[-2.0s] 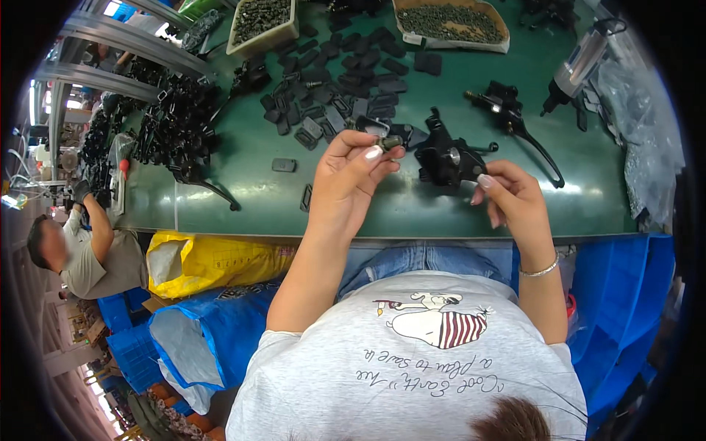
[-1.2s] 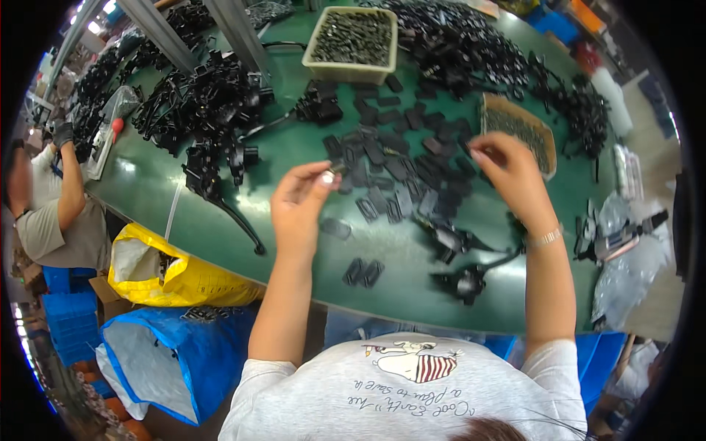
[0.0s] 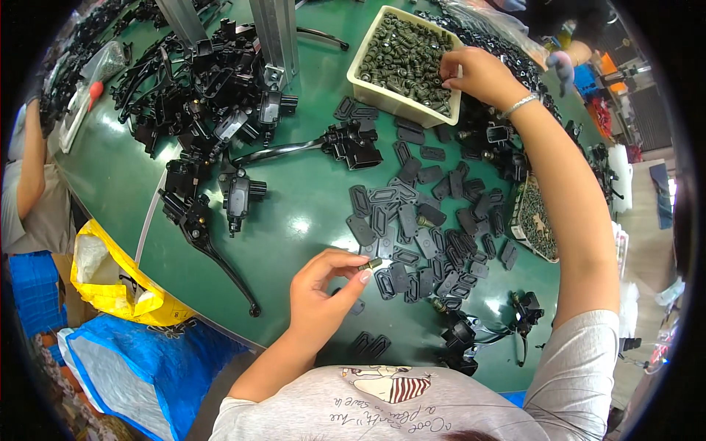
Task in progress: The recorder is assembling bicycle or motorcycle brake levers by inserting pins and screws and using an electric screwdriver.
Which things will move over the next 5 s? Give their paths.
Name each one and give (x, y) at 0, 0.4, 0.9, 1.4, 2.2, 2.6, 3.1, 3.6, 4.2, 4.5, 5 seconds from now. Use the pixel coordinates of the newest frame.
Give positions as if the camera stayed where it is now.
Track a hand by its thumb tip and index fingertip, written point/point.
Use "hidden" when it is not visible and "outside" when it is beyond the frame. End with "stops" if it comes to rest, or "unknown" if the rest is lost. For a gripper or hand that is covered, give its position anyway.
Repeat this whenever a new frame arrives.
black brake lever assembly: (460, 355) (460, 355) (460, 355) (460, 355) (460, 355) (460, 355) (443, 365) (483, 408) (501, 407) (495, 403) (483, 394)
brass banjo bolt: (372, 265) (372, 264) (364, 257) (416, 371) (471, 386) (493, 358) (478, 355) (498, 377) (526, 409) (520, 404) (509, 389)
left hand: (364, 276)/(362, 261) (363, 276)/(362, 262) (358, 270)/(354, 253) (403, 373)/(405, 365) (463, 393)/(463, 381) (429, 367)/(442, 348) (416, 360)/(427, 361) (478, 417)/(496, 381) (493, 410)/(512, 395) (487, 404)/(504, 391) (478, 393)/(493, 381)
right hand: (448, 79)/(448, 72) (421, 73)/(422, 64) (417, 125)/(423, 121) (423, 377)/(422, 368) (464, 393)/(471, 383) (488, 363)/(493, 350) (477, 360)/(479, 344) (491, 380)/(484, 364) (527, 411)/(538, 405) (518, 405)/(526, 404) (507, 393)/(511, 385)

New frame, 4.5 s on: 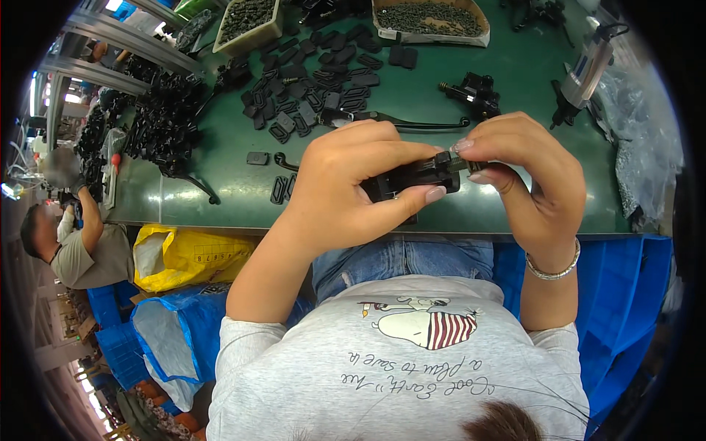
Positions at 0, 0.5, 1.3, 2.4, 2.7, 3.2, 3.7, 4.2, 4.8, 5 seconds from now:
black brake lever assembly: (414, 176) (400, 177) (397, 176) (381, 184) (381, 188) (381, 189) (381, 188) (373, 186) (389, 190) (419, 172)
brass banjo bolt: (468, 162) (451, 160) (431, 165) (433, 170) (430, 173) (430, 174) (422, 176) (418, 169) (428, 179) (450, 178)
left hand: (421, 193)/(424, 154) (412, 189)/(411, 157) (404, 183)/(401, 156) (394, 195)/(392, 166) (395, 199)/(392, 171) (397, 200)/(393, 174) (391, 198)/(389, 171) (392, 195)/(386, 171) (403, 203)/(400, 176) (422, 203)/(423, 167)
right hand: (474, 170)/(470, 151) (453, 167)/(451, 152) (430, 161)/(440, 170) (436, 178)/(431, 158) (432, 183)/(431, 162) (431, 184)/(430, 163) (419, 167)/(433, 181) (427, 162)/(425, 169) (433, 174)/(436, 171) (439, 174)/(436, 166)

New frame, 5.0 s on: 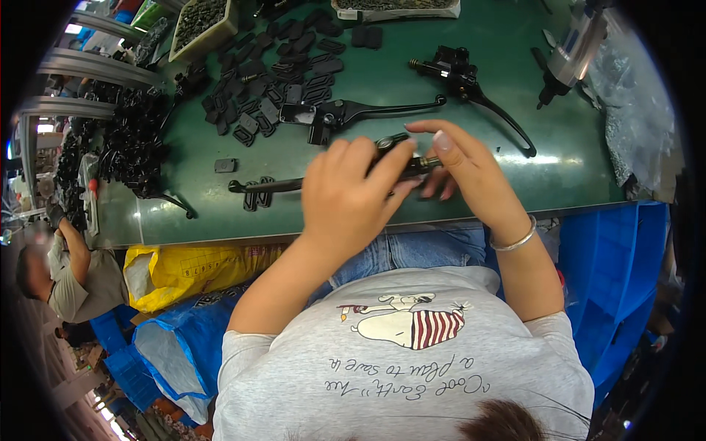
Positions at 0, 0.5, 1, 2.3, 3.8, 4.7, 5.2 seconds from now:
black brake lever assembly: (395, 160) (416, 161) (422, 163) stops
black brake lever assembly: (314, 117) (314, 117) (314, 117) (326, 94) (402, 48) (424, 119) (424, 119)
black brake lever assembly: (455, 72) (455, 72) (484, 71) (425, 111) (480, 46) (442, 17) outside
brass banjo bolt: (430, 162) (459, 160) stops
left hand: (402, 192)/(399, 154) (407, 187)/(406, 139) (346, 161)/(349, 112) (332, 122)/(319, 77) (410, 46)/(380, 22) (431, 87)/(421, 32) (398, 8)/outside
right hand: (417, 159)/(414, 151) (463, 148)/(459, 104) (498, 105)/(500, 65) (446, 72)/(450, 60) (502, 78)/(505, 62) (463, 61)/(458, 43) (496, 34)/(508, 7)

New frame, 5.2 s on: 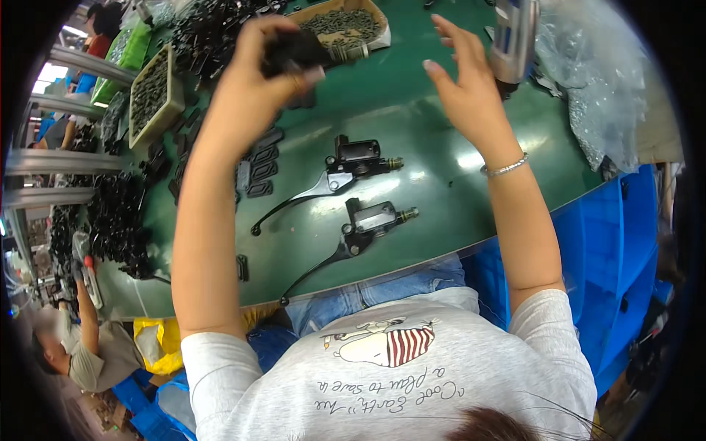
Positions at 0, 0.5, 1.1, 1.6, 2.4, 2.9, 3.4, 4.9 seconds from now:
black brake lever assembly: (296, 55) (366, 128) stops
black reservoir cover: hidden (522, 92) (501, 190) (513, 232) (380, 171) (388, 184) (384, 194) (393, 205)
black rubber gaskets: (302, 93) (302, 93) (303, 97) (295, 146) (343, 227) (330, 215) (317, 232) (238, 281)
left hand: (317, 70)/(291, 30) (365, 140)/(353, 103) (305, 103)/(302, 88) (295, 127)/(310, 129) (340, 188)/(373, 185) (362, 210)/(357, 188) (357, 222)/(341, 192) (253, 271)/(237, 264)
right hand: (431, 59)/(439, 23) (516, 96)/(525, 87) (506, 202)/(507, 180) (508, 244)/(507, 228) (384, 201)/(370, 164) (384, 210)/(381, 184) (386, 203)/(390, 182) (480, 59)/(491, 44)

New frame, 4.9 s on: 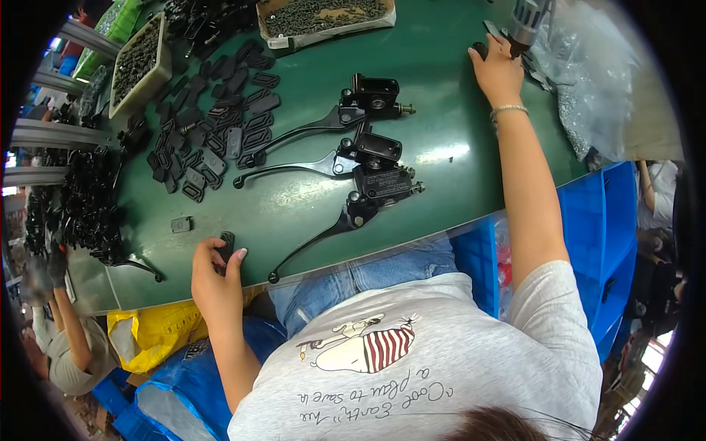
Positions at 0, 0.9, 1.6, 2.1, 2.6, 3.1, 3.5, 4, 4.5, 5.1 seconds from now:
black reservoir cover: (480, 51) (497, 159) (504, 164) stops
black rubber gaskets: (219, 266) (201, 242) hidden hidden hidden hidden hidden hidden (234, 176) (248, 191)
black reservoir insert: (226, 245) hidden hidden hidden hidden hidden hidden hidden hidden (246, 159)
handful of reservoir covers: hidden hidden hidden hidden hidden hidden hidden (417, 438) (617, 241) (502, 33)
left hand: (236, 255)/(218, 246) (210, 235)/(204, 213) (414, 160)/(392, 82) (489, 96)/(503, 71) (483, 113)/(494, 84) (461, 132)/(473, 108) (439, 109)/(447, 81) (276, 118)/(280, 103) (223, 163)/(222, 143) (237, 175)/(239, 159)
right hand: (475, 48)/(486, 35) (491, 167)/(510, 152) (392, 415)/(394, 415) (367, 390)/(362, 387) (374, 380)/(365, 393) (383, 371)/(383, 381) (376, 382)/(374, 386) (429, 432)/(425, 431) (588, 231)/(603, 219) (516, 72)/(518, 55)

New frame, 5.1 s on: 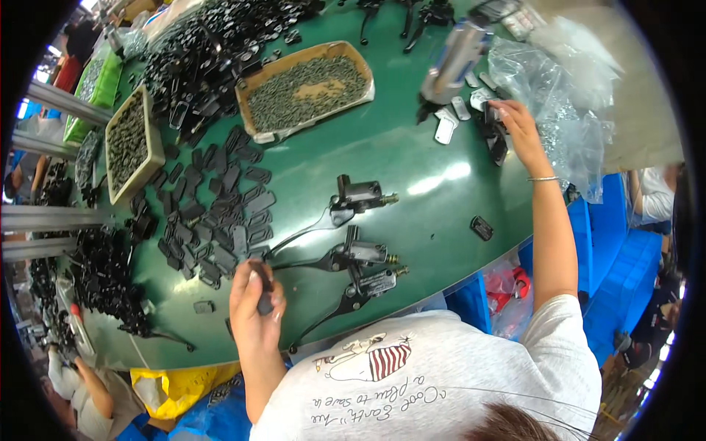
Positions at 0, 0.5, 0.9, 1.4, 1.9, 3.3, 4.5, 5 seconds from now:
black reservoir cover: (482, 228) (482, 228) (482, 228) (482, 228) (482, 228) hidden (485, 277) (351, 292)
black rubber gaskets: (261, 289) (300, 263) (300, 271) (308, 287) (311, 275) (305, 263) (316, 276) (347, 293)
black reservoir insert: (257, 271) (309, 252) (320, 256) (359, 272) (362, 251) hidden hidden hidden
handful of reservoir covers: (480, 116) (468, 148) stops
black reservoir cover: hidden hidden hidden (365, 266) (365, 248) (368, 247) (368, 247) hidden
left hand: (250, 278)/(248, 259) (300, 265)/(297, 244) (311, 271)/(308, 250) (345, 287)/(342, 263) (347, 263)/(335, 240) (332, 260)/(325, 232) (282, 252)/(324, 230) (312, 257)/(359, 233)
right hand: (495, 121)/(496, 100) (479, 115)/(481, 95) (535, 134)/(535, 125) (372, 255)/(373, 245) (367, 247)/(368, 229) (443, 225)/(446, 216) (489, 280)/(494, 265) (365, 281)/(345, 265)

